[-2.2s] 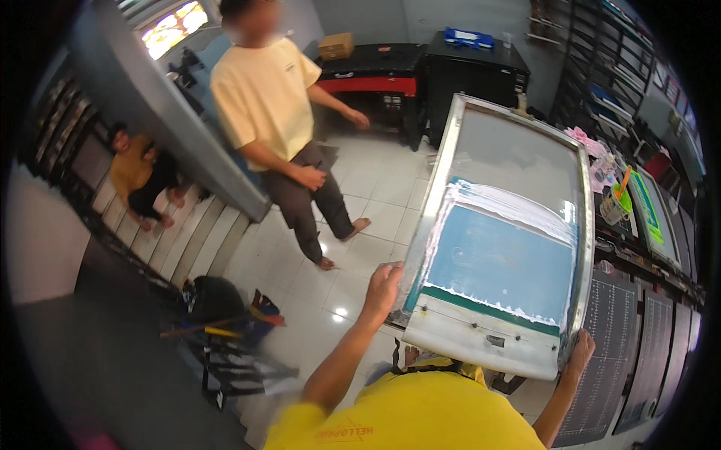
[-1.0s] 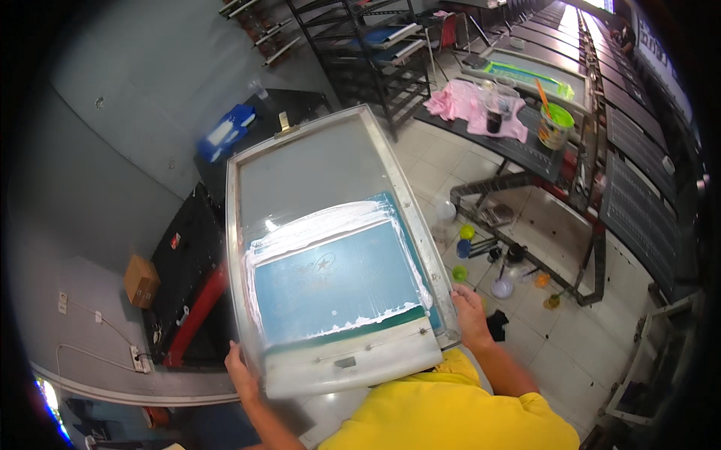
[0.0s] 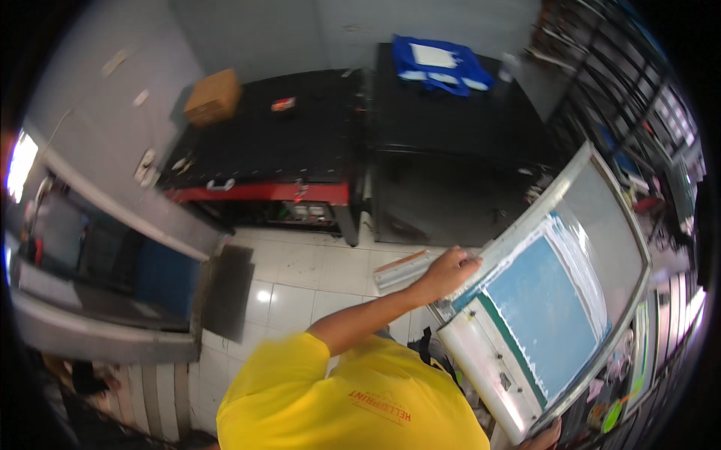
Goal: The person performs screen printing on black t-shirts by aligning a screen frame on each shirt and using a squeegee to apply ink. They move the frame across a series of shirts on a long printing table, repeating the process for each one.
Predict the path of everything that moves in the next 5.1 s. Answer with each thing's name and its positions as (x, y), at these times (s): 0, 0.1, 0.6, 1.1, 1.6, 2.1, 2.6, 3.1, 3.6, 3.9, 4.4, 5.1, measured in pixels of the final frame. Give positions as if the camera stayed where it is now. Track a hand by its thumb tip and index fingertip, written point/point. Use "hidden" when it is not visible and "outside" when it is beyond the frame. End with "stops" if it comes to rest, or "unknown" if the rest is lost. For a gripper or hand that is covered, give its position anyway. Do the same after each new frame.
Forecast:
aluminium screen frame with blue stencil and white ink: (554, 290) (554, 287) (547, 294) (547, 280) (559, 288) (567, 277) (578, 261) (596, 228) (605, 254) (611, 257) (612, 264) (620, 285)
metal squeegee with green blade: (491, 371) (486, 361) (489, 346) (491, 328) (492, 316) (507, 286) (521, 250) (555, 209) (573, 233) (582, 239) (587, 245) (599, 261)
left hand: (477, 263)/(471, 269) (478, 252)/(477, 257) (492, 234)/(496, 240) (491, 221)/(500, 227) (514, 216)/(520, 226) (527, 213)/(529, 225) (533, 200)/(534, 213) (559, 186)/(559, 193) (585, 211)/(582, 219) (594, 217)/(591, 224) (602, 231)/(598, 236) (619, 255)/(614, 260)
right hand: (557, 415)/(557, 410) (551, 423)/(553, 419) (528, 435)/(530, 431) (526, 424)/(524, 418) (501, 432)/(497, 434) (523, 406)/(516, 408) (556, 362)/(550, 373) (577, 256)/(569, 258) (590, 288)/(586, 296) (592, 286)/(588, 292) stops

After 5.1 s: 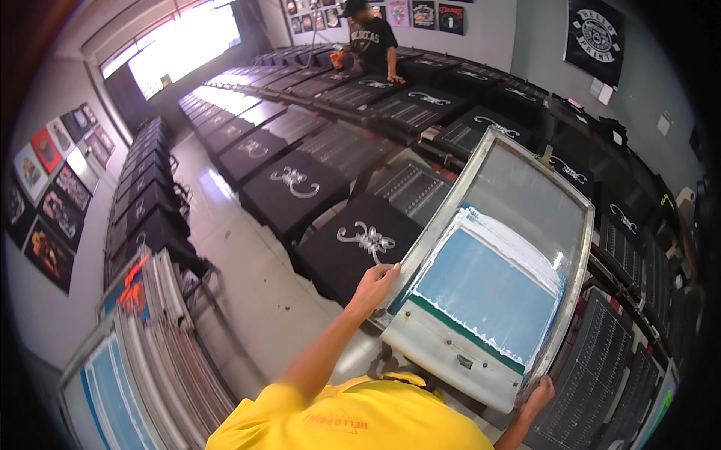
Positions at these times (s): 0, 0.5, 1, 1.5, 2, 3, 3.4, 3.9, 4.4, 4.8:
aluminium screen frame with blue stencil and white ink: (498, 261) (477, 246) (434, 252) (400, 240) stops
metal squeegee with green blade: (454, 355) (419, 325) (369, 316) (347, 306) (353, 300) stops
left hand: (400, 266)/(398, 272) (379, 231)/(380, 240) (336, 235)/(341, 237) (312, 235)/(313, 240) (316, 236)/(317, 242) (317, 233)/(320, 236) stops
right hand: (543, 378)/(542, 375) (508, 378)/(508, 376) (452, 380)/(450, 380) (432, 355)/(430, 354) (436, 344)/(435, 345) (436, 338)/(431, 343) (434, 334)/(431, 339) (431, 335)/(428, 339) (436, 335)/(440, 333) (436, 334)/(441, 329)

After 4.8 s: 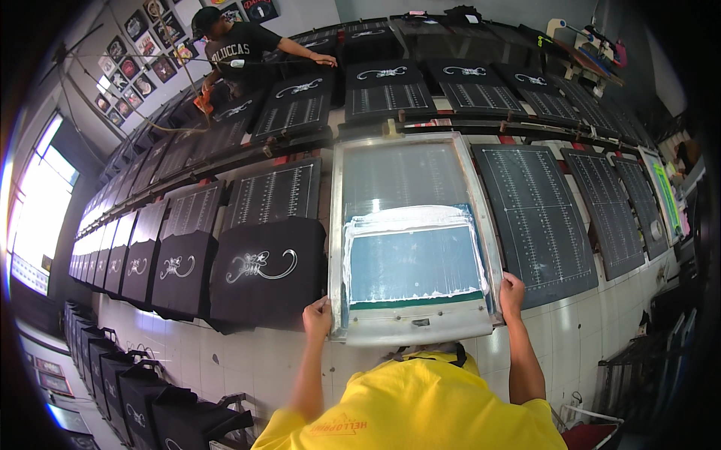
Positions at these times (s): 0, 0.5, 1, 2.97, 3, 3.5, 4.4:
metal squeegee with green blade: (418, 321) (419, 321) (413, 322) (410, 233) (410, 232) (416, 239) (414, 317)
left hand: (328, 301)/(328, 296) (330, 299)/(328, 297) (403, 358)/(399, 363) (409, 338)/(413, 351) (408, 337)/(413, 351) (410, 333)/(413, 345) (411, 336)/(410, 344)
right hand: (505, 280)/(502, 273) (507, 278)/(504, 273) (450, 342)/(438, 320) (436, 237)/(430, 230) (435, 236)/(430, 229) (438, 238)/(433, 228) (447, 320)/(441, 311)

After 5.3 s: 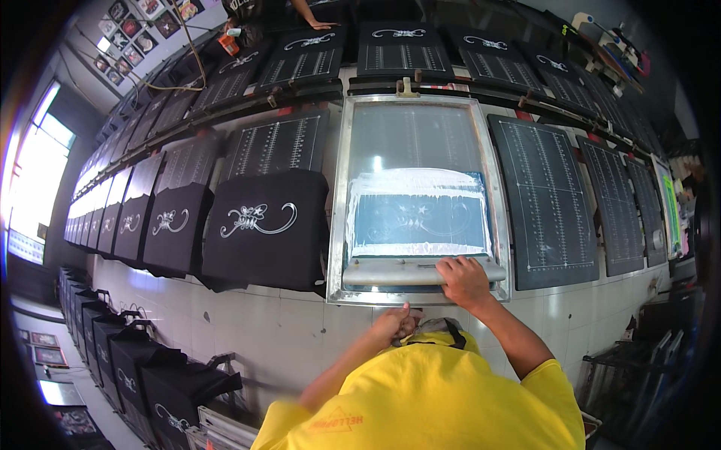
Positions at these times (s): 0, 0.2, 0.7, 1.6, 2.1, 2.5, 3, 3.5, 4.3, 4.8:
aluminium screen frame with blue stencil and white ink: (417, 193) (419, 195) (419, 195) (419, 195) (419, 195) (419, 195) (419, 195) (419, 195) (416, 196) (358, 202)
metal squeegee with green blade: (421, 272) (423, 271) (422, 268) (422, 237) (419, 192) (420, 205) (421, 286) (420, 292) (422, 292) (364, 305)
left hand: (407, 303)/(415, 315) (387, 299)/(384, 282) (359, 280)/(366, 268) (359, 244)/(366, 232) (359, 197)/(363, 192) (353, 208)/(359, 200) (356, 294)/(365, 278) (362, 301)/(363, 277) (328, 262)/(327, 260) (269, 269)/(272, 266)
right hand: (447, 281)/(443, 270) (448, 280)/(442, 268) (481, 278)/(478, 267) (481, 246)/(479, 238) (478, 196)/(476, 192) (485, 211)/(483, 207) (481, 292)/(479, 283) (472, 300)/(484, 279) (514, 247)/(509, 259) (476, 264)/(472, 272)

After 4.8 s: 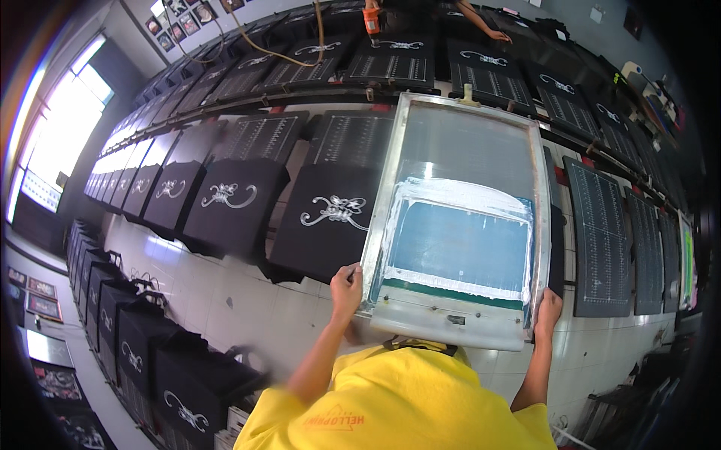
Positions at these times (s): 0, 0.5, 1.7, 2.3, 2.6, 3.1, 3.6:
aluminium screen frame with blue stencil and white ink: (462, 216) (370, 203) (361, 194) (366, 196) (357, 195) (350, 195) (350, 190)
metal squeegee with green blade: (451, 317) (356, 297) (346, 280) (345, 276) (334, 274) (337, 269) (355, 205)
left hand: (358, 268)/(357, 266) (274, 250)/(275, 249) (270, 236)/(272, 235) (270, 234)/(270, 234) (287, 284)/(282, 292) (335, 290)/(337, 306) (338, 293)/(341, 310)
right hand: (548, 289)/(540, 297) (464, 274)/(458, 287) (452, 261)/(448, 268) (441, 254)/(442, 259) (361, 295)/(365, 272) (358, 284)/(355, 270) (378, 217)/(372, 205)

